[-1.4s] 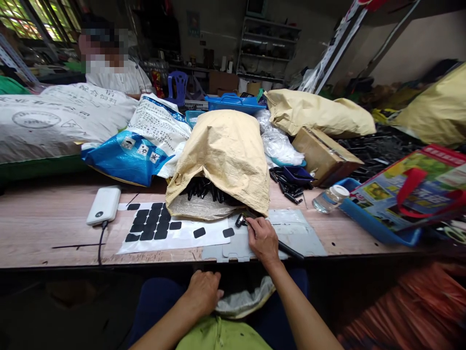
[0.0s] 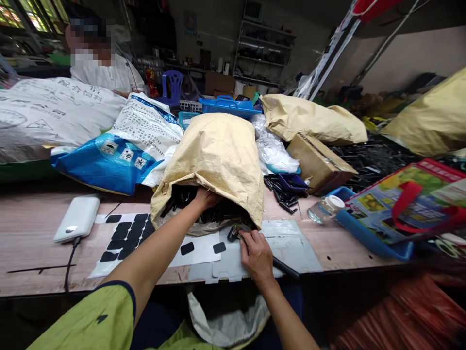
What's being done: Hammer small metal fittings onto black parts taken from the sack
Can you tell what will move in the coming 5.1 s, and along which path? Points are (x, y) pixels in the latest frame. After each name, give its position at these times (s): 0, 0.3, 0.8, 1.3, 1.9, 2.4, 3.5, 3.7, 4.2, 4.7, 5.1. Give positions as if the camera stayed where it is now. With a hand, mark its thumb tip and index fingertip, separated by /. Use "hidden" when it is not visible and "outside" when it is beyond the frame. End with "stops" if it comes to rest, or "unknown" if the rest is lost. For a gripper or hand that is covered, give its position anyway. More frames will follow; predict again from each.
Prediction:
small hammer with black handle: (239, 234) (239, 235) (238, 235) (239, 235) (210, 254) (214, 252) (238, 238) stops
black pen-shaped plastic part: hidden hidden (201, 240) (201, 249) (197, 249) (199, 248) (213, 275) (222, 309) hidden hidden hidden
right hand: (244, 240)/(239, 232) (244, 240)/(239, 232) (243, 240)/(239, 232) (245, 239)/(245, 238) (216, 263)/(209, 248) (223, 262)/(214, 246) (243, 244)/(241, 236) stops

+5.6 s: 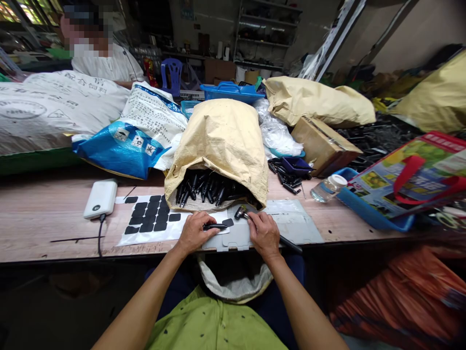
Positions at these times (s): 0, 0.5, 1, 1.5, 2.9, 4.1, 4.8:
small hammer with black handle: (245, 216) (229, 221) (228, 221) (241, 217) (244, 218) (244, 217) (232, 219)
left hand: (218, 229)/(216, 224) (215, 227)/(215, 222) (215, 227)/(216, 223) (212, 228)/(214, 223) (209, 269)/(208, 271) (213, 223)/(211, 219) (212, 226)/(214, 220)
right hand: (251, 220)/(248, 213) (235, 225)/(229, 217) (233, 228)/(227, 218) (248, 222)/(243, 215) (250, 222)/(247, 215) (249, 221)/(247, 215) (237, 222)/(232, 215)

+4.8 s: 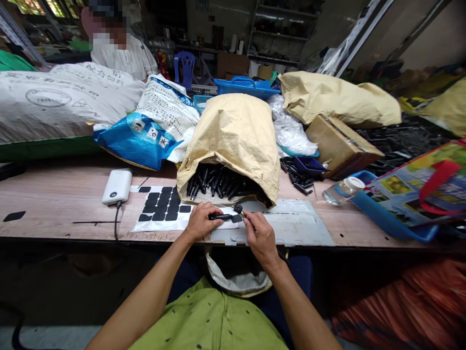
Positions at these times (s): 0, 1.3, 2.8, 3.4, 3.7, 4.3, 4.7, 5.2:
small hammer with black handle: (242, 215) (248, 212) (248, 212) (249, 213) (248, 212) (249, 212) (239, 215) (232, 218)
black pen-shaped plastic part: hidden hidden hidden (195, 191) (219, 216) stops
left hand: (222, 220)/(223, 215) (222, 222)/(224, 216) (230, 248)/(228, 249) (199, 196)/(193, 197) (218, 219)/(216, 216) (224, 224)/(222, 219) stops
right hand: (248, 219)/(243, 211) (254, 215)/(249, 210) (254, 216)/(251, 210) (254, 216)/(251, 210) (254, 216)/(251, 210) (254, 216)/(251, 210) (246, 219)/(241, 210) (238, 224)/(231, 214)

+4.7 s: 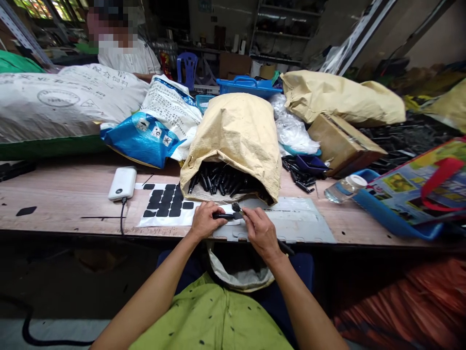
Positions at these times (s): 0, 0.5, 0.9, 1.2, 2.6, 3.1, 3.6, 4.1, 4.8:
small hammer with black handle: (241, 212) (234, 215) (247, 211) (249, 210) (250, 209) (251, 210) (251, 210) (250, 209) (232, 216)
black pen-shaped plastic part: hidden hidden hidden hidden hidden hidden (201, 195) (223, 215) (218, 215)
left hand: (225, 220)/(225, 214) (225, 220)/(224, 215) (225, 220)/(225, 214) (225, 219)/(225, 214) (226, 262)/(225, 259) (201, 189)/(199, 187) (205, 197)/(203, 192) (225, 218)/(226, 213) (224, 219)/(226, 215)
right hand: (247, 216)/(242, 207) (240, 220)/(233, 210) (251, 216)/(246, 207) (257, 212)/(252, 207) (256, 213)/(253, 207) (256, 213)/(253, 208) (256, 213)/(253, 208) (256, 213)/(254, 207) (238, 221)/(231, 211)

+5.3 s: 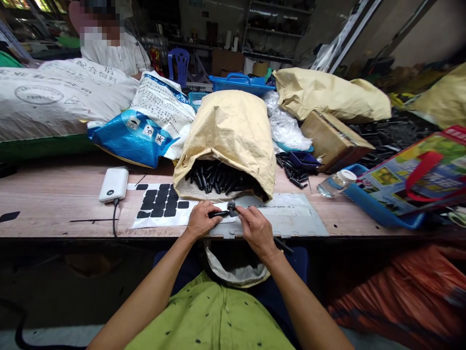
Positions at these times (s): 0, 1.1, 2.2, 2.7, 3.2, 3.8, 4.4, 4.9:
small hammer with black handle: (237, 210) (246, 207) (246, 208) (246, 207) (246, 207) (246, 207) (228, 214) (231, 214)
black pen-shaped plastic part: (218, 214) (246, 256) hidden hidden hidden hidden hidden hidden
left hand: (220, 217)/(222, 212) (241, 253)/(244, 250) (209, 184)/(203, 187) (209, 188)/(201, 190) (215, 211)/(211, 211) (220, 217)/(218, 213) stops
right hand: (242, 215)/(235, 206) (251, 210)/(248, 205) (251, 210)/(249, 205) (251, 210)/(248, 205) (251, 210)/(249, 205) (251, 210)/(249, 205) (233, 217)/(227, 209) (236, 218)/(230, 209)

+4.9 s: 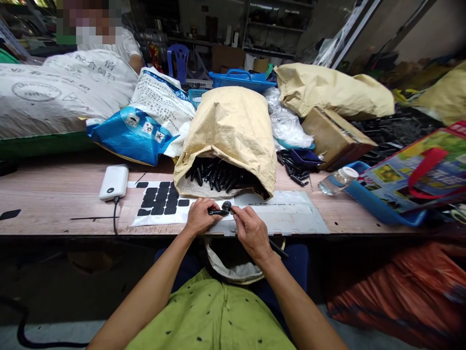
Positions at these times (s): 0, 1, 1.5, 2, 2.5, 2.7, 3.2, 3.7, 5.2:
small hammer with black handle: (232, 211) (245, 205) (246, 206) (246, 205) (246, 206) (246, 206) (245, 206) (226, 211) (245, 205)
black pen-shaped plastic part: hidden hidden hidden hidden hidden (218, 197) (218, 213) (213, 211) (235, 231)
left hand: (220, 216)/(219, 211) (222, 218)/(221, 214) (225, 253)/(223, 251) (230, 230)/(229, 232) (204, 180)/(199, 181) (217, 201)/(215, 198) (220, 216)/(221, 211) (221, 215)/(220, 212) (232, 234)/(235, 231)
right hand: (237, 216)/(231, 206) (250, 208)/(247, 203) (250, 208)/(247, 203) (250, 208)/(248, 203) (251, 208)/(248, 204) (250, 209)/(248, 204) (251, 208)/(247, 203) (232, 215)/(225, 205) (252, 208)/(248, 201)

